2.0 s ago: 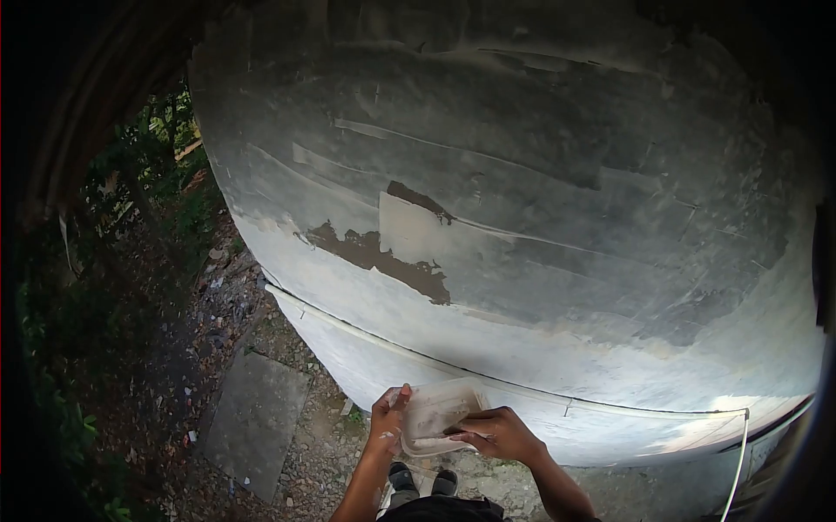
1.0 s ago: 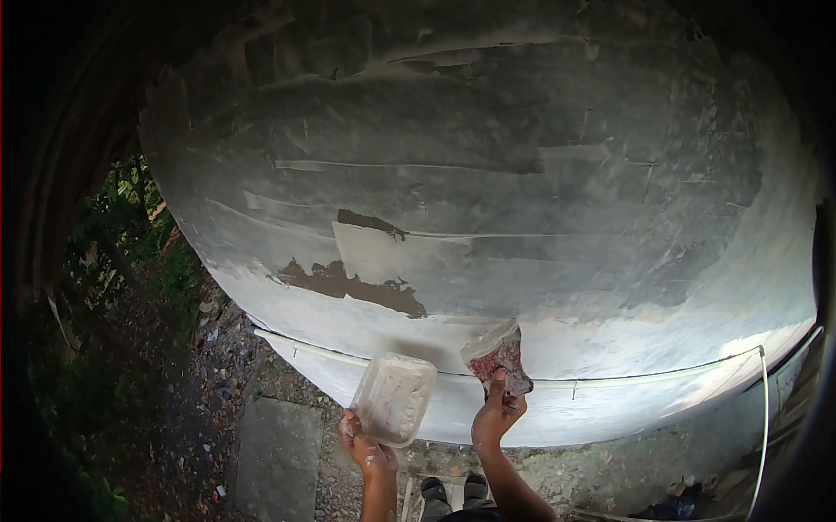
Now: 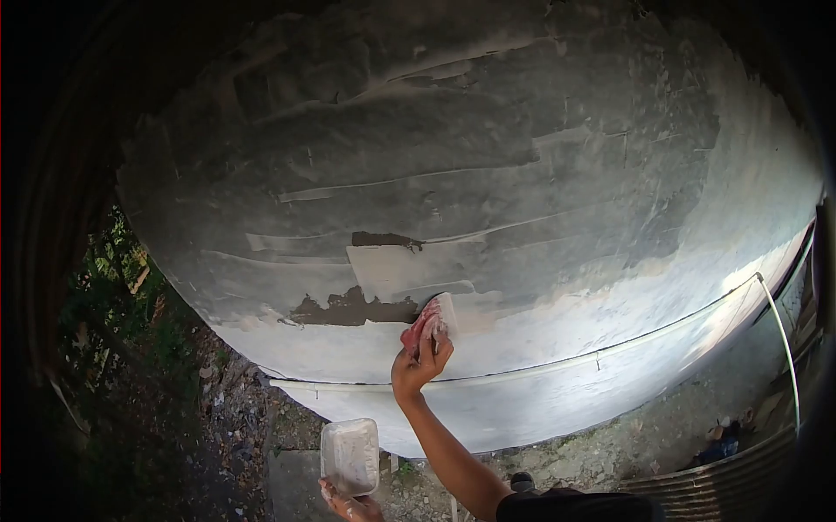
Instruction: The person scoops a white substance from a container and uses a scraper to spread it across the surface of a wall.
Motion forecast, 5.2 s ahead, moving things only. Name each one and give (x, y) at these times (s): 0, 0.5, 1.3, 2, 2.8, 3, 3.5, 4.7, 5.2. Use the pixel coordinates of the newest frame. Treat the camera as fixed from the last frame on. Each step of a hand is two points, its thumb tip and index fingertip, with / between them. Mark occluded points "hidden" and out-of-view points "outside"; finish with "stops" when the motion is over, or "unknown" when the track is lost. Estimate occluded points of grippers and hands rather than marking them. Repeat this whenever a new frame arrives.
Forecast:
clear plastic container: (350, 457) (338, 465) (334, 467) (320, 478) (319, 456) (318, 456) (314, 466) (315, 469) (316, 494)
red plastic scraper: (431, 325) (499, 336) (408, 264) (416, 258) (302, 257) (316, 284) (356, 301) (418, 326) (284, 405)
left hand: (325, 481)/(328, 472) (311, 490)/(313, 480) (313, 493)/(312, 483) (301, 505)/(304, 497) (292, 486)/(295, 474) (292, 487)/(296, 473) (297, 496)/(294, 486) (293, 492)/(295, 484) (302, 519)/(301, 510)
right hand: (414, 345)/(429, 318) (492, 353)/(505, 335) (392, 302)/(412, 262) (400, 294)/(418, 250) (292, 296)/(293, 251) (322, 322)/(314, 279) (344, 334)/(350, 298) (405, 351)/(416, 319) (284, 412)/(285, 403)

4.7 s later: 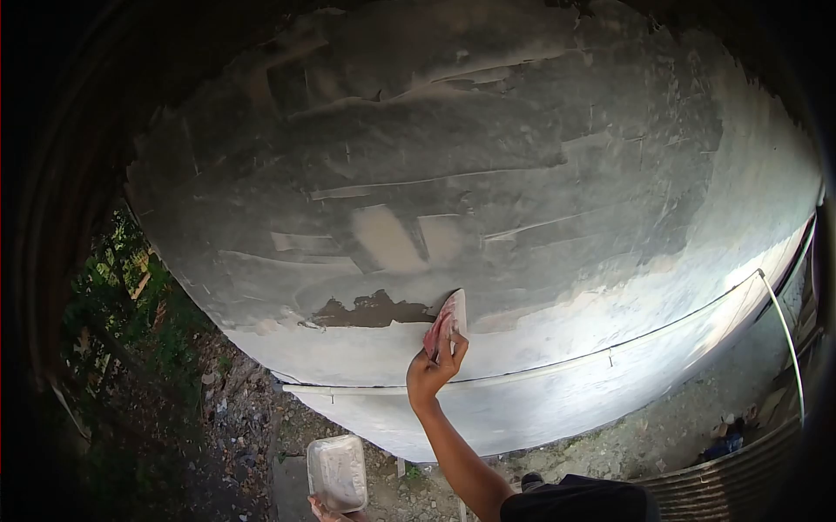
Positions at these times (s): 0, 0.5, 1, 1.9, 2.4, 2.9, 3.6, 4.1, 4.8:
clear plastic container: (337, 474) (336, 500) (385, 473) (405, 473) (390, 440) (404, 467) (430, 472) (427, 472) (441, 436)
red plastic scraper: (447, 325) (308, 409) (390, 490) (409, 482) (337, 386) (303, 314) (273, 314) (369, 349) (372, 345)
left hand: (315, 499)/(315, 490) outside/(319, 517) (347, 474)/(357, 477) (362, 473)/(371, 474) (346, 451)/(359, 451) (374, 487)/(383, 485) (396, 489)/(408, 487) (390, 490)/(403, 488) (398, 455)/(409, 452)
right hand: (434, 350)/(446, 318) (308, 417)/(309, 408) (398, 490)/(388, 485) (425, 475)/(414, 478) (348, 383)/(338, 378) (329, 333)/(328, 329) (281, 332)/(282, 330) (385, 362)/(385, 358) (389, 356)/(390, 351)

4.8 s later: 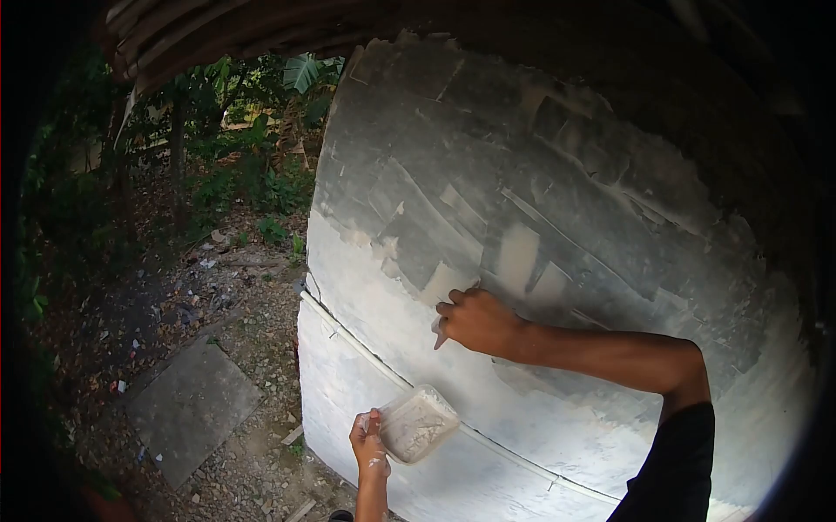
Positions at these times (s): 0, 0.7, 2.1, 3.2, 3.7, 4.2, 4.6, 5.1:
clear plastic container: (417, 424) (427, 427) (446, 432) (467, 439) (479, 442) (454, 438) (460, 441) (451, 438)
red plastic scraper: (452, 313) (440, 326) (478, 324) (488, 456) (505, 394) (505, 351) (492, 336) (573, 373)
left hand: (372, 411)/(379, 417) (384, 411)/(390, 419) (406, 415)/(410, 423) (436, 412)/(437, 423) (448, 414)/(448, 423) (420, 413)/(422, 425) (425, 416)/(428, 427) (415, 414)/(419, 424)
right hand: (456, 330)/(459, 327) (440, 338)/(442, 337) (476, 367)/(481, 359) (497, 461)/(483, 456) (531, 396)/(518, 391) (514, 382)/(515, 375) (495, 387)/(495, 365) (574, 410)/(569, 389)

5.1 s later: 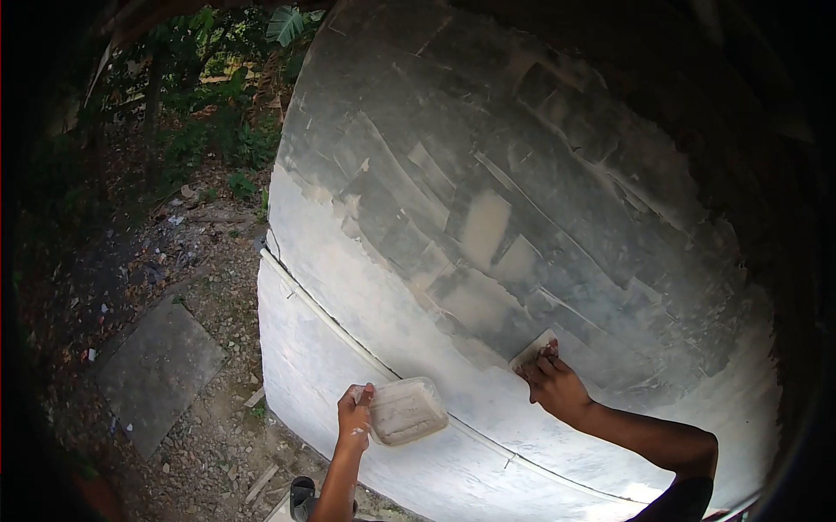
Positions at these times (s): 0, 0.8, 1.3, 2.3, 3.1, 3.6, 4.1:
clear plastic container: (406, 411) (401, 403) (376, 394) (387, 386) (395, 395) (387, 388) (394, 394)
red plastic scraper: (536, 354) (599, 420) (493, 355) (534, 349) (722, 333) (664, 177) (736, 221)
left hand: (369, 384)/(373, 395) (366, 371)/(364, 381) (346, 360)/(347, 362) (360, 350)/(371, 354) (365, 356)/(371, 361) (351, 350)/(366, 354) (361, 352)/(376, 355)
right hand: (534, 393)/(530, 370) (600, 426)/(592, 429) (487, 370)/(500, 358) (512, 362)/(534, 353) (722, 339)/(720, 340) (654, 175)/(652, 186) (728, 226)/(728, 235)

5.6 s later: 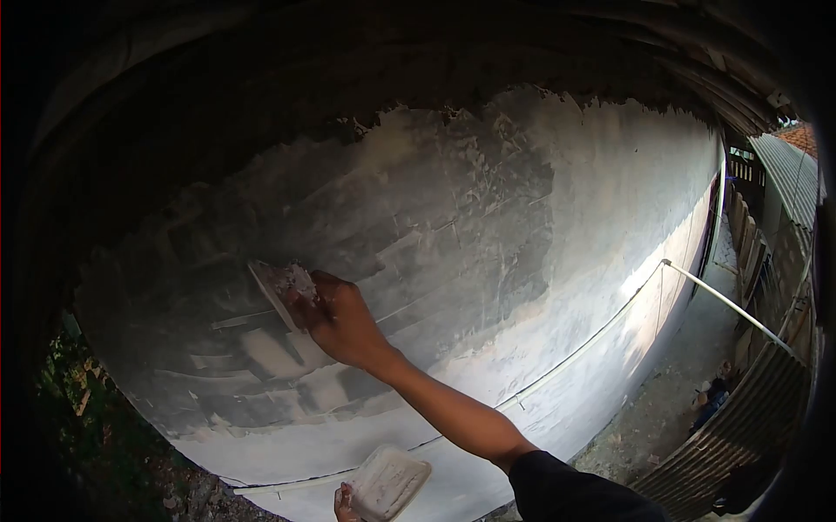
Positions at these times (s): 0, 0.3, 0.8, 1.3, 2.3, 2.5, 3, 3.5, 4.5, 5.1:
clear plastic container: (388, 483) (396, 474) (393, 483) (366, 513) outside outside (376, 510) (406, 482) (408, 487) (432, 466)
red plastic scraper: (283, 292) (504, 186) (308, 267) (149, 350) (73, 317) (80, 318) (152, 285) (299, 201) (142, 247) (358, 140)
left hand: (342, 490)/(349, 483) (353, 475)/(359, 468) (350, 486)/(352, 479) outside outside outside outside (364, 485)/(370, 490) (369, 502)/(373, 496) (388, 463)/(394, 462)
right hand: (295, 294)/(297, 295) (503, 199)/(504, 193) (319, 306)/(313, 272) (162, 352)/(156, 348) (89, 337)/(90, 334) (96, 333)/(95, 329) (176, 295)/(172, 291) (327, 214)/(322, 211) (159, 257)/(152, 255) (394, 157)/(367, 150)

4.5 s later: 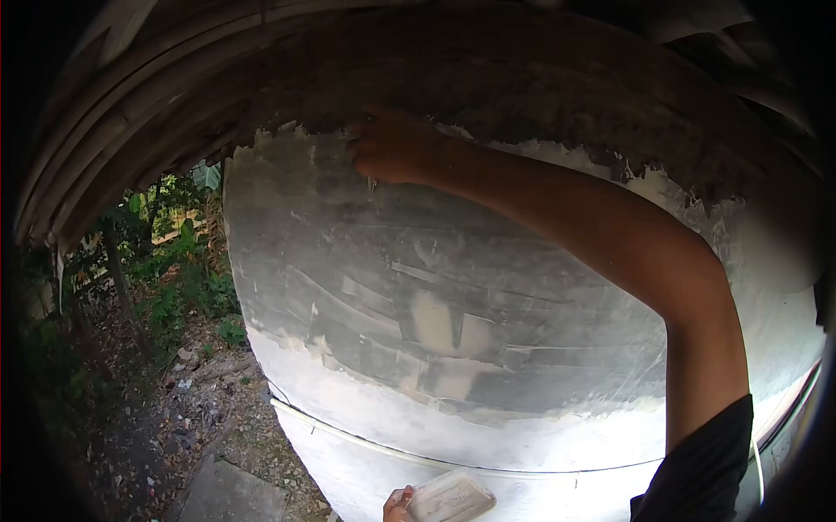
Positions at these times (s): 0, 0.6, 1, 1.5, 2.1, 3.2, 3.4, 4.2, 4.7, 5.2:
clear plastic container: (449, 499) (488, 493) (507, 504) (504, 509) (485, 512) (437, 488) (449, 494) (466, 505) (406, 488) hidden
red plastic scraper: (370, 150) (630, 183) (716, 231) (533, 482) (498, 506) (508, 486) (514, 466) (495, 521) (357, 364) hidden
left hand: (406, 491)/(412, 488) (455, 470)/(457, 472) (476, 480)/(477, 483) (478, 480)/(476, 486) (461, 486)/(462, 491) (391, 491)/(399, 498) (408, 498)/(409, 499) (418, 506)/(426, 513) (358, 491)/(367, 498) unknown
right hand: (385, 171)/(377, 164) (649, 216)/(635, 197) (725, 258)/(720, 238) (547, 494)/(526, 475) (514, 513)/(497, 504) (522, 497)/(514, 490) (524, 475)/(520, 474) (515, 510)/(500, 516) (387, 359)/(371, 351) unknown

